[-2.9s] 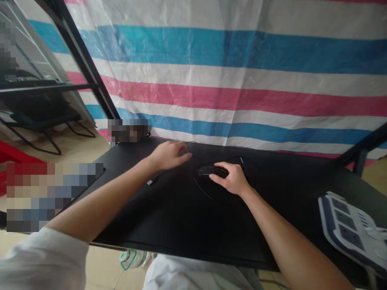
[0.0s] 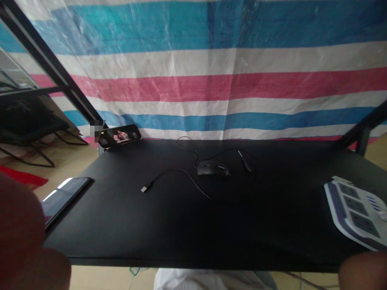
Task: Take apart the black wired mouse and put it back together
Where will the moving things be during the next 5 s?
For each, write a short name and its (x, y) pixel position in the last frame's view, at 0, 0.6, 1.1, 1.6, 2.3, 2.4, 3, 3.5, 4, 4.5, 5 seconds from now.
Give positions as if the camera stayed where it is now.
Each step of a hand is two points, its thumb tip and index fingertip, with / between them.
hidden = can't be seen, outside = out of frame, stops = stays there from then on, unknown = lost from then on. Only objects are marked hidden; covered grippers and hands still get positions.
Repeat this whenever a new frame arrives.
black mouse top shell: (212, 168) (212, 164) (213, 167) (212, 168) (211, 166) (211, 162) (209, 157) stops
black mouse base: (212, 172) (212, 170) (213, 173) (213, 174) (211, 172) (212, 168) (207, 164) (208, 165) (209, 168) (209, 165) (210, 164)

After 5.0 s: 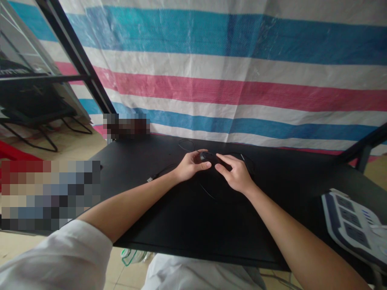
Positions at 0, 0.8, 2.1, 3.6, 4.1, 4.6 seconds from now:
black mouse top shell: (213, 159) (214, 158) (242, 148) (235, 152) stops
left hand: (212, 164)/(209, 153) (211, 165)/(210, 152) (208, 160)/(207, 150) (209, 165)/(209, 152) (207, 154)/(199, 148) (202, 150)/(205, 152)
right hand: (215, 163)/(212, 155) (217, 162)/(215, 154) (239, 149)/(241, 146) (219, 167)/(216, 159) (217, 167)/(213, 160) (210, 174)/(207, 170)

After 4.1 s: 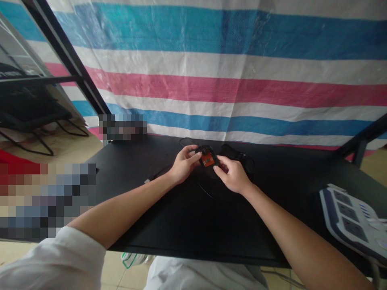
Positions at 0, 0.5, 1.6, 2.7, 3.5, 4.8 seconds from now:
black mouse base: (209, 162) (201, 165) (204, 165) (205, 167) (206, 165) (201, 156)
left hand: (204, 153)/(197, 148) (200, 150)/(203, 152) (199, 169)/(209, 157) (204, 169)/(208, 161) (204, 167)/(206, 158) (201, 155)/(198, 152)
right hand: (215, 167)/(211, 159) (208, 174)/(205, 170) (217, 164)/(212, 156) (217, 165)/(218, 167) (215, 166)/(215, 170) (215, 167)/(215, 172)

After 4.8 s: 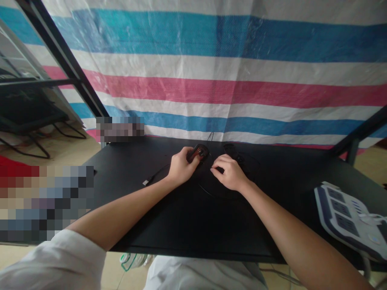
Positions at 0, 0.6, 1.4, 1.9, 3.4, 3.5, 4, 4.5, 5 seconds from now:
black mouse base: (198, 156) (197, 156) (200, 163) (201, 164) (206, 162) (204, 160) (197, 158) (200, 168) (200, 171)
orange and green mouse circuit board: (199, 155) (197, 154) (201, 160) (204, 160) (212, 161) (215, 161) (222, 157) (218, 160) (208, 165)
left hand: (199, 155)/(195, 152) (198, 154)/(193, 154) (197, 158)/(200, 154) (199, 157)/(206, 154) (206, 162)/(208, 159) (202, 159)/(205, 156) (196, 154)/(195, 151) (202, 162)/(201, 163) (209, 174)/(211, 158)
right hand: (212, 167)/(212, 172) (210, 170)/(211, 174) (211, 164)/(210, 162) (213, 162)/(211, 158) (216, 160)/(213, 154) (218, 159)/(213, 152) (224, 156)/(221, 145) (218, 159)/(215, 149) (211, 166)/(206, 156)

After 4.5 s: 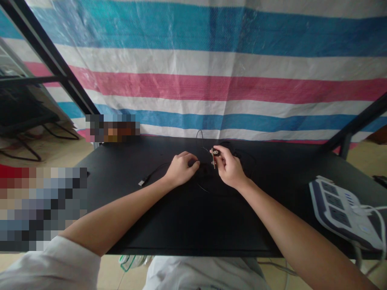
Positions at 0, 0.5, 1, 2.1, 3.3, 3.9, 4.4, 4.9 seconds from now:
orange and green mouse circuit board: (214, 158) (204, 163) (203, 166) (205, 165) (203, 164) (202, 162) (207, 156) (205, 158)
left hand: (198, 161)/(197, 161) (205, 172)/(207, 156) (207, 175)/(206, 154) (207, 174)/(202, 159) (207, 172)/(201, 159) (205, 165)/(200, 154) (198, 157)/(201, 156) (198, 153)/(199, 161)
right hand: (215, 157)/(211, 146) (207, 164)/(202, 154) (205, 166)/(206, 160) (206, 173)/(200, 161) (207, 169)/(203, 165) (203, 175)/(200, 165) (212, 156)/(213, 160) (211, 158)/(213, 161)

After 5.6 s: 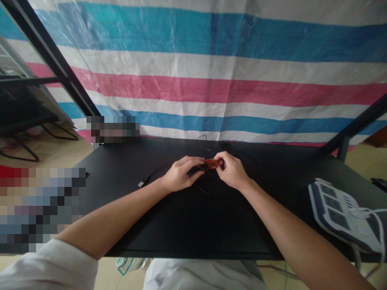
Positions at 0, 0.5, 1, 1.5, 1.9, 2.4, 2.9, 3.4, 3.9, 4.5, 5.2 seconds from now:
black mouse top shell: (229, 147) (229, 147) (229, 147) (229, 147) (231, 151) (229, 153) (226, 145) (210, 156) (203, 153) (193, 143) (184, 147)
black mouse base: (197, 171) (197, 170) (198, 170) (193, 165) (190, 162) (191, 160) (189, 155) (190, 158) stops
orange and green mouse circuit board: (210, 164) (210, 162) (221, 150) (213, 173) (210, 175) stops
left hand: (202, 172)/(204, 164) (200, 170)/(203, 163) (204, 176)/(203, 158) (197, 168)/(191, 159) (195, 157)/(188, 160) (193, 167)/(188, 153) (191, 157)/(187, 147) (197, 161)/(193, 142) (191, 160)/(193, 141) (181, 148)/(181, 146) (172, 152)/(175, 143)
right hand: (218, 164)/(213, 160) (216, 165)/(210, 152) (217, 157)/(221, 148) (214, 179)/(213, 170) (228, 154)/(224, 152) (226, 161)/(229, 151) (224, 152)/(222, 143) (217, 153)/(212, 158) (212, 162)/(203, 158) (218, 157)/(219, 140) (233, 146)/(235, 141)

